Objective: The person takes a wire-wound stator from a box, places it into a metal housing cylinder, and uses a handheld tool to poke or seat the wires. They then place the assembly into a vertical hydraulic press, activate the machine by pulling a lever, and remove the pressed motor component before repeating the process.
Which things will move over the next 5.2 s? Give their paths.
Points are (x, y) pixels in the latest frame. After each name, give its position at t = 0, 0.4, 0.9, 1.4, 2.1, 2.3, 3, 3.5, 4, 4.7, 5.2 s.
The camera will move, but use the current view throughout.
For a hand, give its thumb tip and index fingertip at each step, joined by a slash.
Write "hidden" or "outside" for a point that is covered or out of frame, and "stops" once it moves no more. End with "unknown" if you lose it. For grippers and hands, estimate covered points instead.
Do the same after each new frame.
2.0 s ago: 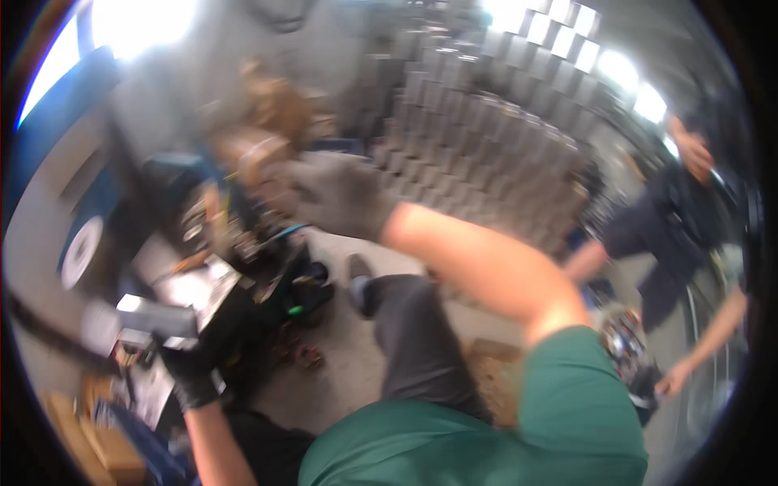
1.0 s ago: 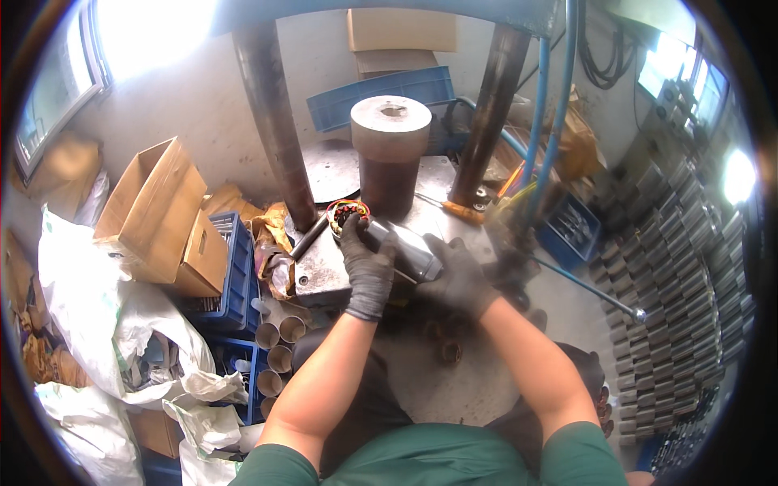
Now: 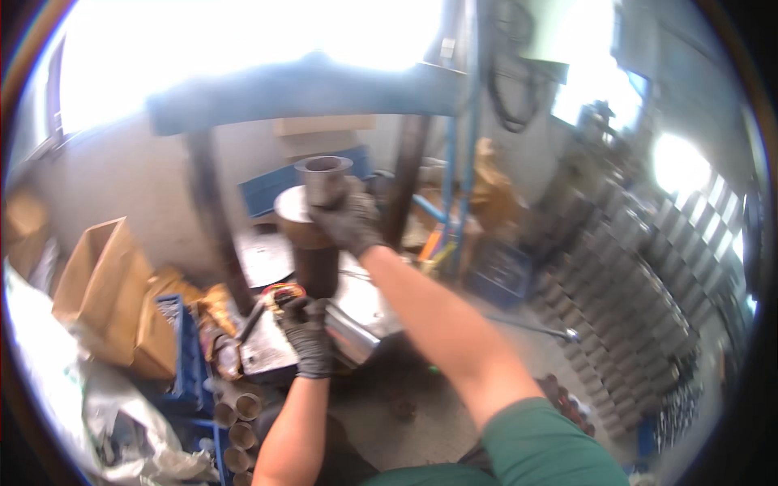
shiny steel housing with stator inside: (349, 334) (373, 366) (450, 416) (542, 431) (487, 397) (502, 385) hidden hidden hidden (528, 364) (528, 364)
copper-wound stator with colored leads: (286, 299) (286, 299) (286, 299) (286, 299) (286, 299) (286, 299) (286, 299) (284, 303) (314, 311) (435, 354) (432, 354)
left hand: (320, 302)/(307, 301) (373, 343)/(363, 335) (433, 408)/(430, 386) (388, 400)/(392, 390) (362, 417)/(366, 406) (365, 419)/(365, 410) (390, 414)/(390, 403) (325, 319)/(307, 305) (336, 320)/(316, 313) (427, 357)/(419, 329) (421, 347)/(419, 340)
right hand: (308, 206)/(334, 181) (380, 321)/(390, 303) (496, 432)/(490, 402) (547, 436)/(546, 434) (485, 404)/(481, 402) (500, 387)/(497, 387) (528, 359)/(527, 356) (465, 390)/(455, 382) (432, 395)/(423, 385) (449, 334)/(427, 337) (452, 331)/(428, 342)

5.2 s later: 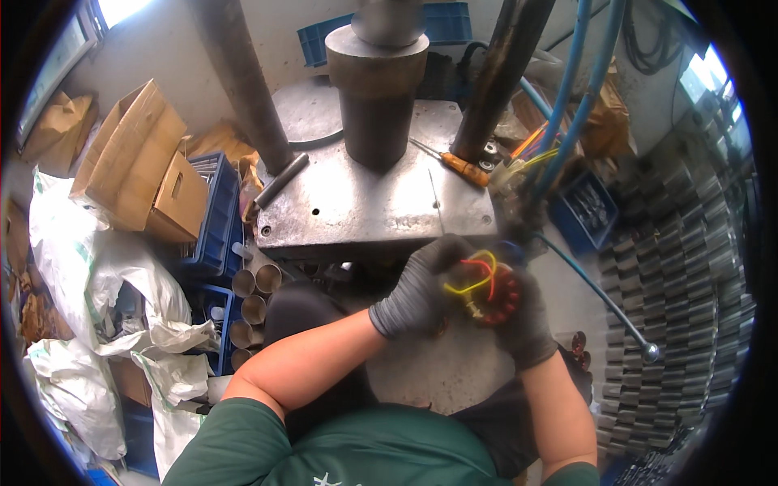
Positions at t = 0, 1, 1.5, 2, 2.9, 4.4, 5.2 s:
copper-wound stator with colored leads: (486, 289) (500, 269) (472, 230) (439, 183) (421, 186) (457, 233) (450, 230)
thin metal pick: hidden hidden hidden hidden (482, 207) (483, 276) (464, 263)
left hand: (477, 273)/(477, 262) (487, 259)/(493, 233) (487, 279)/(458, 203) (385, 187)/(441, 178) (366, 182)/(446, 184) (430, 221)/(474, 227) (431, 216)/(463, 217)
right hand: (522, 267)/(487, 266) (534, 257)/(505, 240) (476, 271)/(480, 245) (450, 242)/(449, 215) (499, 218)/(493, 213) (487, 293)/(482, 280) (474, 283)/(470, 273)

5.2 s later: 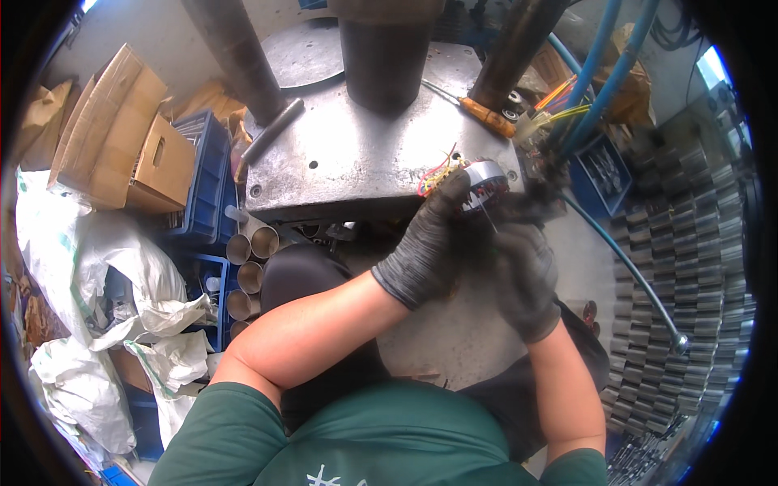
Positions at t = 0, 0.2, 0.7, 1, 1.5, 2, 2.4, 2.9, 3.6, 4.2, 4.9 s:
copper-wound stator with colored leads: (479, 186) (478, 184) (482, 189) (479, 184) (464, 185) (423, 146) (414, 138) (421, 148) (469, 186) (483, 205) (479, 208)
thin metal pick: (492, 226) (493, 225) (487, 224) (489, 228) (505, 253) (538, 227) (532, 209) (521, 179) (566, 211) (568, 227) (551, 231)
left hand: (459, 168)/(492, 171) (450, 164)/(490, 171) (467, 174)/(490, 173) (452, 164)/(488, 171) (413, 145)/(490, 173) (369, 134)/(458, 138) (358, 129)/(455, 124) (351, 126)/(454, 131) (420, 152)/(481, 171) (443, 160)/(496, 185) (454, 166)/(489, 182)
right hand: (503, 250)/(500, 238) (506, 251)/(502, 239) (495, 253)/(494, 239) (506, 256)/(501, 243) (536, 264)/(512, 255) (556, 235)/(546, 222) (499, 212)/(495, 202) (527, 224)/(526, 202) (584, 220)/(578, 203) (566, 220)/(562, 216) (541, 223)/(540, 219)

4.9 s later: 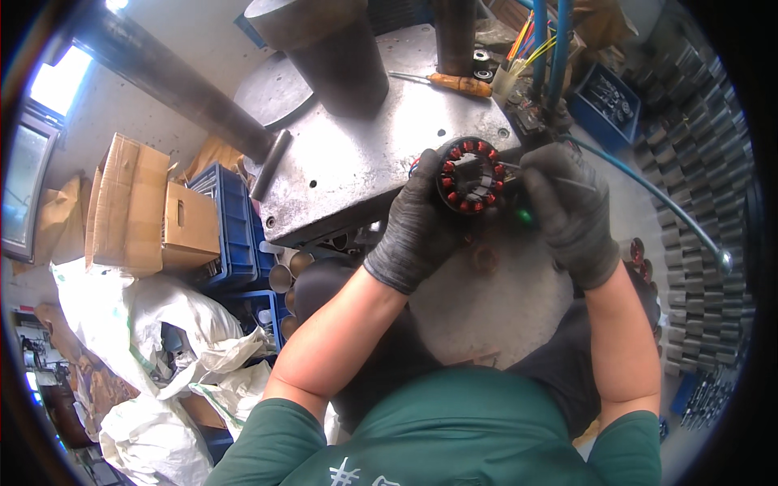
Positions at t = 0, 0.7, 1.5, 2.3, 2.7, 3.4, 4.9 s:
copper-wound stator with colored leads: (469, 176) (404, 144) (412, 146) (449, 152) (448, 152) (440, 158) (450, 162)
thin metal pick: (543, 176) (545, 175) (451, 187) (471, 190) (457, 204) (495, 183) (503, 184)
left hand: (427, 145)/(474, 148) (353, 133)/(404, 122) (356, 136)/(427, 116) (404, 132)/(449, 126) (421, 140)/(449, 132) (408, 141)/(455, 132) (408, 139)/(448, 148)
right hand: (531, 171)/(528, 168) (522, 162)/(514, 150) (487, 202)/(468, 188) (482, 202)/(472, 185) (463, 226)/(459, 202) (515, 187)/(497, 173) (514, 185)/(494, 176)

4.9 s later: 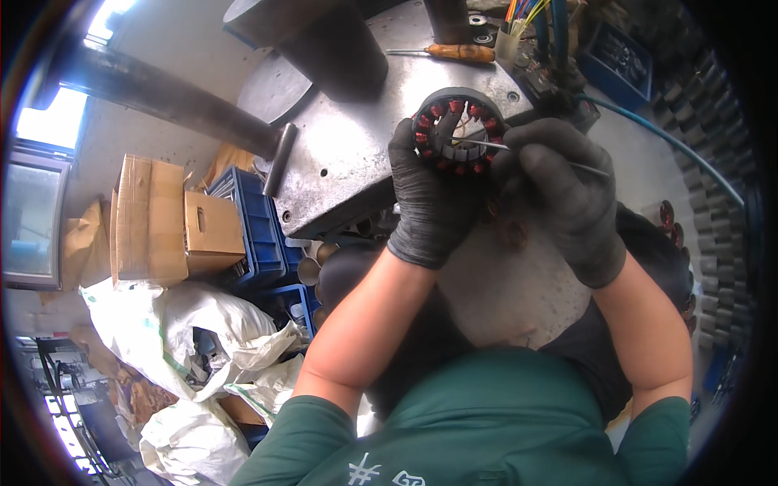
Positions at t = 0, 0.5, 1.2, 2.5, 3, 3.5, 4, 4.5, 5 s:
copper-wound stator with colored leads: (459, 132) (460, 133) (467, 133) (452, 127) (410, 112) (374, 103) (410, 96) (546, 159) (571, 176)
thin metal pick: (517, 149) (513, 151) (507, 154) (572, 120) hidden hidden hidden hidden hidden
left hand: (411, 115)/(455, 118) (417, 114)/(469, 103) (427, 112)/(481, 100) (398, 109)/(457, 95) (365, 105)/(423, 83) (339, 108)/(367, 74) (333, 110)/(382, 64) (549, 214)/(531, 125) (538, 207)/(561, 162)
right hand: (529, 149)/(506, 142) (519, 156)/(499, 144) (524, 161)/(501, 142) (624, 143)/(588, 113) (523, 149)/(514, 133) (443, 125)/(426, 113) (475, 125)/(472, 111) (582, 160)/(543, 135) (583, 173)/(567, 141)

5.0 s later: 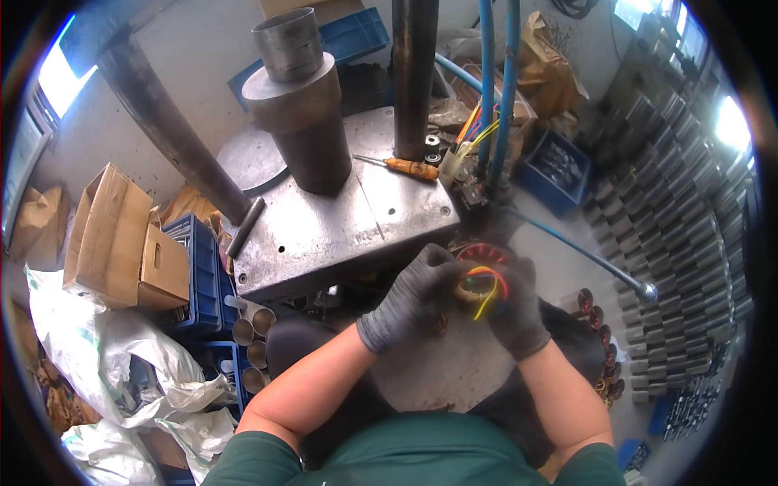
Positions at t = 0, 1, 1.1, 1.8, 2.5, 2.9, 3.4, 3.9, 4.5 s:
copper-wound stator with colored leads: (481, 275) (465, 279) (474, 282) (473, 287) (461, 270) (265, 59) (265, 8) (284, 15) (280, 18)
left hand: (453, 298)/(473, 264) (462, 282)/(456, 248) (463, 293)/(462, 246) (466, 327)/(466, 293) (457, 304)/(459, 265) (266, 64)/(279, 62) (272, 3)/(264, 18) (293, 21)/(283, 25) (288, 32)/(272, 23)
right hand: (490, 272)/(482, 247) (461, 289)/(471, 254) (484, 275)/(473, 257) (455, 318)/(472, 256) (492, 278)/(512, 210) (510, 255)/(497, 234) (475, 270)/(470, 242) (444, 289)/(441, 258) (428, 316)/(427, 276)

